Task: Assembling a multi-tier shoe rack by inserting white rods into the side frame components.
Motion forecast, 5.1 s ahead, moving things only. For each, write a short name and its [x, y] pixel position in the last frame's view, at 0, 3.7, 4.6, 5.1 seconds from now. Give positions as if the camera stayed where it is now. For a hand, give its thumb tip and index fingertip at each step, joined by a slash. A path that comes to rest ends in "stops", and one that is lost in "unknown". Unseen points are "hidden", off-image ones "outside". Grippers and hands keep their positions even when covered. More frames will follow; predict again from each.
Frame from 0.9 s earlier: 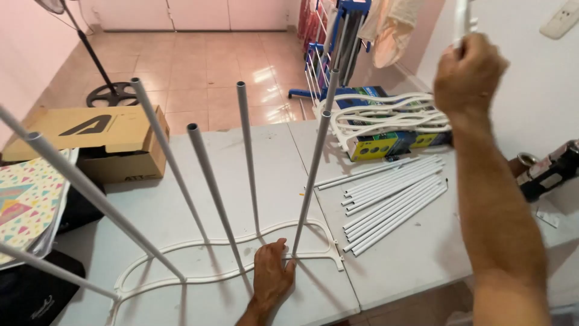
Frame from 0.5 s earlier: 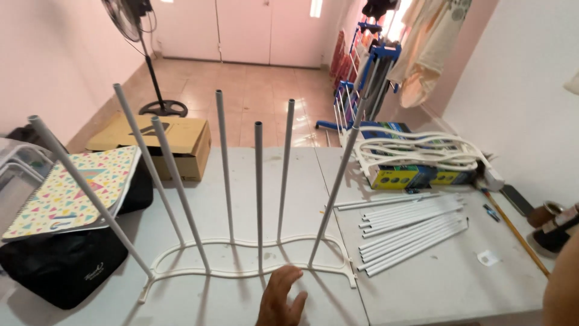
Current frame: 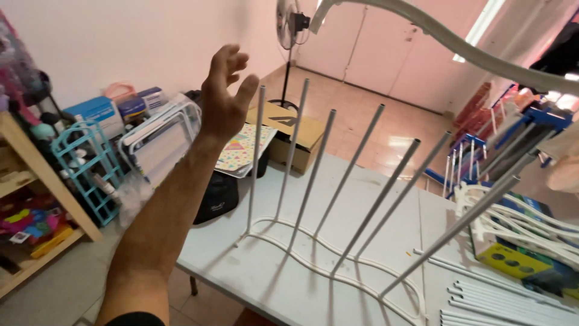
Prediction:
white wavy plastic side frame: [448, 41] [394, 119] [384, 129] [375, 118]
shoe rack side frame with inserted rods: [330, 226] [330, 226] [330, 226] [332, 178]
left hand: [257, 78]/[239, 50] [265, 76]/[271, 66] [242, 76]/[251, 47] [309, 87]/[313, 98]

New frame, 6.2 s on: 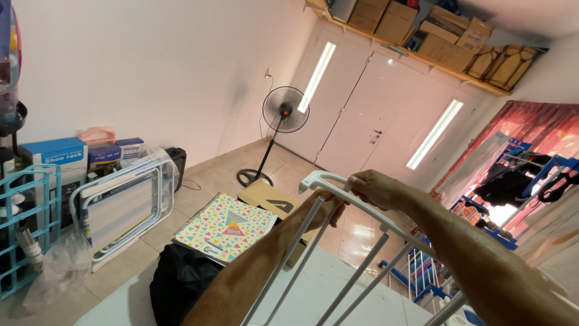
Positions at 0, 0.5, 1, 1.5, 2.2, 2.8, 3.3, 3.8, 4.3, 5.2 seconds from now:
white wavy plastic side frame: [412, 241] [408, 246] [395, 239] [407, 218] [435, 240] [440, 233] [436, 229] [426, 242] [419, 215] [398, 179]
shoe rack side frame with inserted rods: [339, 285] [343, 286] [341, 256] [359, 267] [387, 289] [382, 288] [365, 279] [357, 262] [356, 257] [326, 263]
left hand: [344, 193]/[349, 207] [345, 194]/[344, 208] [337, 192]/[337, 204] [341, 195]/[342, 207] [344, 197]/[343, 203] [343, 192]/[347, 204] [344, 185]/[345, 204] [349, 177]/[347, 194] [313, 187]/[321, 189] [307, 189]/[314, 197]
right hand: [349, 177]/[353, 195] [348, 178]/[351, 194] [343, 176]/[345, 192] [345, 171]/[349, 191] [357, 169]/[356, 192] [351, 166]/[353, 189] [343, 172]/[349, 192] [341, 185]/[351, 203] [341, 175]/[342, 169] [323, 187]/[313, 174]

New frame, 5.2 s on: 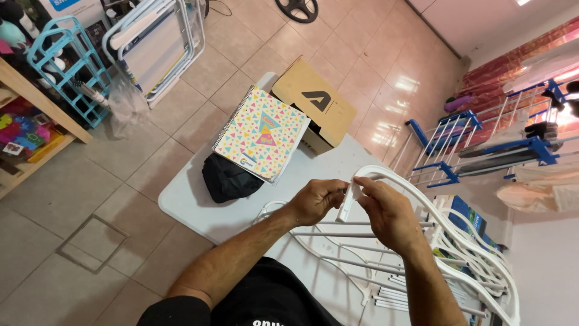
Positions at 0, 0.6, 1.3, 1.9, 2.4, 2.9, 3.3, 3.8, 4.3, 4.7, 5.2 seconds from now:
white wavy plastic side frame: [432, 231] [439, 236] [447, 241] [450, 240] [450, 244] [450, 244] [441, 238] [454, 248] [449, 254] [444, 242] [428, 244]
shoe rack side frame with inserted rods: [344, 246] [344, 244] [353, 246] [358, 244] [361, 247] [356, 247] [352, 243] [362, 253] [355, 252] [352, 250] [373, 247]
left hand: [345, 190]/[349, 194] [348, 194]/[349, 205] [346, 190]/[347, 201] [343, 187]/[342, 199] [348, 189]/[342, 200] [361, 190]/[352, 200] [359, 188]/[351, 202] [356, 204]/[346, 209] [355, 201]/[346, 210] [345, 206]/[354, 211] [347, 243]/[356, 235]
right hand: [361, 197]/[356, 179] [359, 190]/[356, 173] [357, 190]/[356, 177] [353, 188]/[352, 179] [357, 188]/[353, 187] [362, 193]/[352, 182] [362, 195]/[357, 180] [365, 201]/[359, 185] [363, 180]/[358, 157] [350, 164]/[335, 128] [444, 214]/[437, 201]

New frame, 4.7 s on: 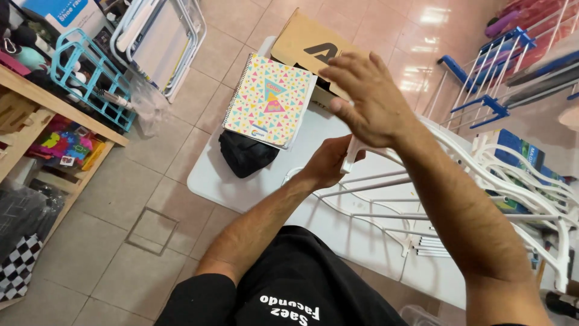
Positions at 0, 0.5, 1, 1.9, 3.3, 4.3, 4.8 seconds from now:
white wavy plastic side frame: [466, 177] [453, 184] [462, 197] [470, 196] [478, 192] [481, 189] [481, 188]
shoe rack side frame with inserted rods: [366, 201] [390, 195] [388, 202] stops
left hand: [353, 158]/[364, 161] [361, 195]/[371, 186] [455, 172]/[450, 181] [446, 163]/[456, 159] [457, 154]/[444, 170] [459, 153]/[453, 166] [462, 155]/[450, 166]
right hand: [334, 105]/[322, 74] [468, 147]/[460, 135] [460, 167]/[451, 156] [467, 160]/[455, 152] [466, 158]/[457, 148] stops

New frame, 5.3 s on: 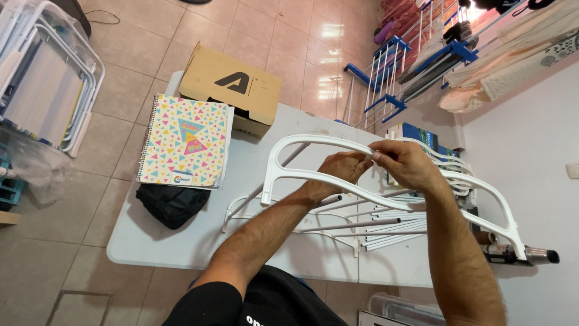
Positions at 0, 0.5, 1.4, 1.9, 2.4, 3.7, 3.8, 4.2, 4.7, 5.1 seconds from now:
white wavy plastic side frame: [392, 184] [389, 184] [382, 183] [379, 178] [384, 178] [388, 182] [385, 182] [381, 180] [380, 177] [375, 175]
shoe rack side frame with inserted rods: [318, 217] [318, 216] [313, 217] [314, 215] [317, 211] [313, 208] [312, 208] [308, 207] [305, 204] [303, 205]
left hand: [373, 160]/[368, 165] [368, 159]/[366, 160] [337, 192]/[339, 203] [341, 187]/[345, 199] [340, 190]/[346, 194] [279, 167]/[283, 176] stops
right hand: [374, 155]/[365, 147] [375, 156]/[366, 147] [347, 192]/[342, 191] [345, 190]/[341, 188] [361, 200]/[356, 183] [333, 198]/[340, 180] [327, 197]/[338, 177] [326, 189]/[340, 186] [321, 185]/[342, 184] [322, 186]/[342, 184]

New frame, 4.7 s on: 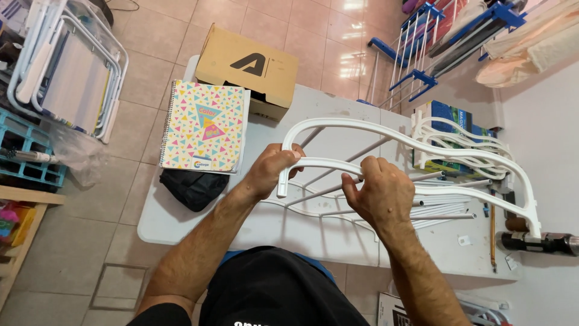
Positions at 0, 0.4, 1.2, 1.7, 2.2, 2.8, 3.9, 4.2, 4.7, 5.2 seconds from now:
white wavy plastic side frame: [407, 165] [402, 163] [398, 163] [404, 163] [395, 165] [394, 165] [383, 165] [377, 164] [381, 163] [391, 166]
shoe rack side frame with inserted rods: [326, 193] [324, 194] [323, 193] [330, 196] [381, 198] [369, 206] [348, 200] [345, 198] [349, 201] [353, 208]
left hand: [299, 155]/[307, 166] [299, 154]/[307, 165] [298, 154]/[305, 166] [295, 150]/[302, 166] [318, 233]/[312, 211] [441, 176]/[444, 173] [440, 165]/[433, 177] [438, 166]/[433, 180] [432, 167]/[431, 159] [422, 206]/[415, 215]
right hand: [343, 173]/[365, 172] [344, 174]/[365, 171] [345, 171]/[362, 174] [340, 181]/[358, 160] [483, 158]/[480, 149] [459, 160]/[447, 145] [442, 168]/[436, 155] [441, 168]/[434, 154] [439, 171]/[433, 143] [432, 202]/[425, 194]

